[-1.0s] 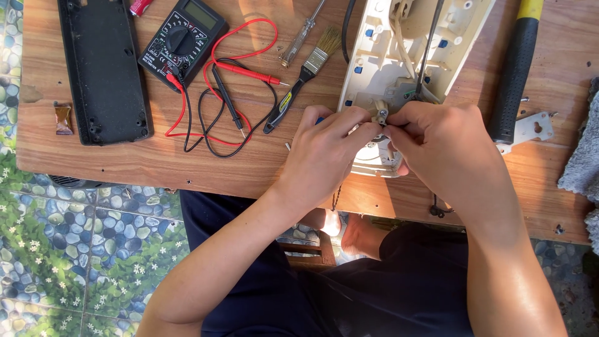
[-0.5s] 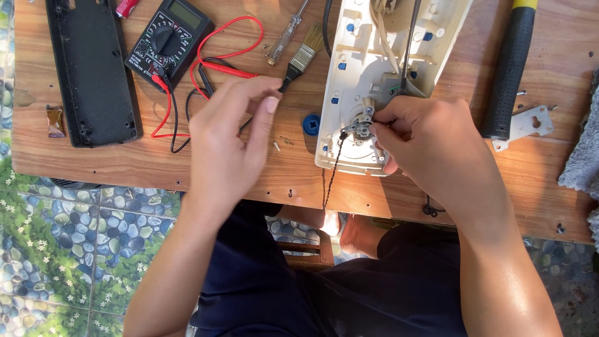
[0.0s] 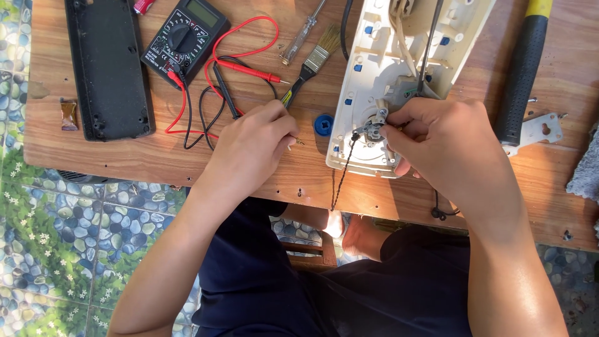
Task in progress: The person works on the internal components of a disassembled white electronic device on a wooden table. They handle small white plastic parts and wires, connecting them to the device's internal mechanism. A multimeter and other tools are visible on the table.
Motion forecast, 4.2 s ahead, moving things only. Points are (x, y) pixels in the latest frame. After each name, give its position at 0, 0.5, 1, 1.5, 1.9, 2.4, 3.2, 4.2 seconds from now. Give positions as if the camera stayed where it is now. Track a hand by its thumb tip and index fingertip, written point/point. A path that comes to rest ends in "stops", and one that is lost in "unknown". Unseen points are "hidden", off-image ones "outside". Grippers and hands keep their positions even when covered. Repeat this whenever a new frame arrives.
small thin metal spring: (299, 141) (299, 141) (299, 141) (310, 152) (321, 163) (338, 180) (372, 191) hidden
left hand: (288, 135)/(287, 137) (280, 137)/(294, 136) (271, 140)/(291, 136) (289, 139)/(301, 138) (295, 143)/(302, 143) (324, 177)/(342, 176) (357, 185)/(360, 190) (366, 129)/(369, 122)

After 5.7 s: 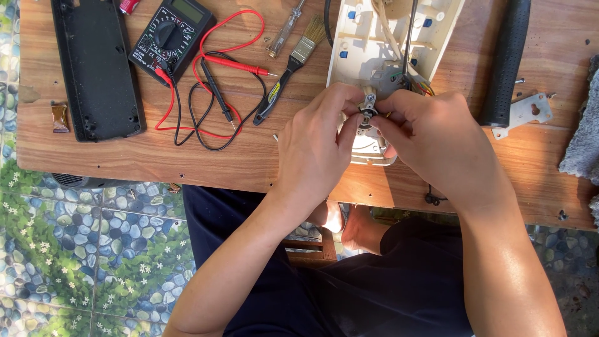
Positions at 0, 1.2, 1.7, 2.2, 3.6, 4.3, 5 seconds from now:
left hand: (355, 119)/(357, 102) (342, 109)/(345, 102) (269, 139)/(270, 137) (266, 135)/(268, 138) (361, 122)/(357, 130) (359, 123)/(358, 122) (354, 121)/(352, 126)
right hand: (381, 122)/(378, 122) (376, 118)/(377, 127) (376, 116)/(380, 126) (381, 118)/(381, 134) (382, 115)/(383, 133) (378, 120)/(376, 129) (378, 117)/(376, 127)

